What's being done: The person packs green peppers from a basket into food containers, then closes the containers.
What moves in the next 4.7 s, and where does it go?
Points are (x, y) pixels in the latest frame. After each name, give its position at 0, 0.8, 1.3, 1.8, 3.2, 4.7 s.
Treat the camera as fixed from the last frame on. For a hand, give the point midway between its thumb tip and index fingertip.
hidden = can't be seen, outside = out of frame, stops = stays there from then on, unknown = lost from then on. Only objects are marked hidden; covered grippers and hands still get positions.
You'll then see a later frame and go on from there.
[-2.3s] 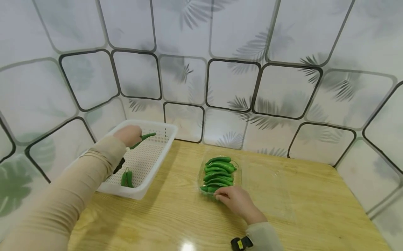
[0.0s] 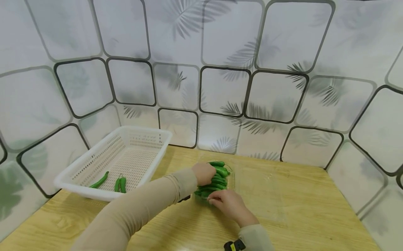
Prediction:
pair of green peppers: (120, 184) (120, 184) (120, 184) (120, 184) (117, 178) (181, 162)
left hand: (210, 180) (201, 164) (149, 155) unknown

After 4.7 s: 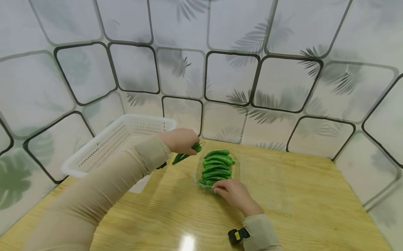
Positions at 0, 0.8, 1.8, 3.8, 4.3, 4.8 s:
pair of green peppers: (186, 153) (226, 172) (225, 173) (215, 171) stops
curved green pepper: (106, 168) (106, 168) (106, 168) hidden (125, 166) (134, 157)
left hand: (193, 152) (225, 175) (222, 174) unknown

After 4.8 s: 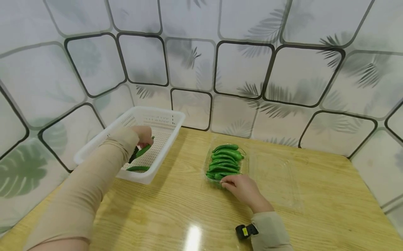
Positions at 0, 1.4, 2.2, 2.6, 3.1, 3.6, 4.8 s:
curved green pepper: (143, 150) (218, 156) (232, 169) stops
left hand: (149, 145) (222, 154) (234, 171) (234, 172) (231, 171) (208, 148) (144, 167)

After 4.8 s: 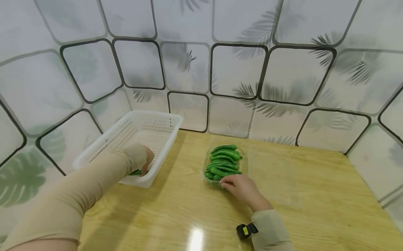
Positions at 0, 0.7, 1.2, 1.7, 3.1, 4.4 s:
green pepper: (137, 172) (138, 163) (143, 136) (178, 133) (228, 158) (226, 160)
left hand: (143, 170) (143, 163) (151, 137) (185, 136) (230, 156) (220, 150)

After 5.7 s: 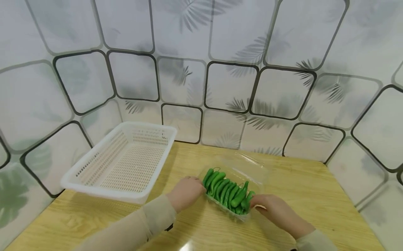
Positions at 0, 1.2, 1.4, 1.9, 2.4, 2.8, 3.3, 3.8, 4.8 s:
clear plastic clamshell container: (230, 190) (232, 194) (232, 192) (233, 193) (233, 193) (233, 194) (234, 194) (235, 195) (236, 197)
left hand: (201, 193) (207, 155) (206, 156) (205, 155) (206, 155) (208, 160) (208, 163) (208, 165) (204, 191)
right hand: (251, 209) (261, 171) (259, 171) (259, 169) (259, 171) (258, 174) (263, 173) (276, 175) (271, 190)

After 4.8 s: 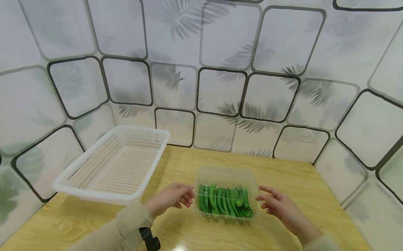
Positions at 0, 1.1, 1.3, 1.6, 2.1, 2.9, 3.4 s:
left hand: (195, 191) (191, 206) (192, 207) (194, 206) stops
right hand: (259, 189) (256, 203) (258, 204) (255, 213) (253, 214) (256, 211) unknown

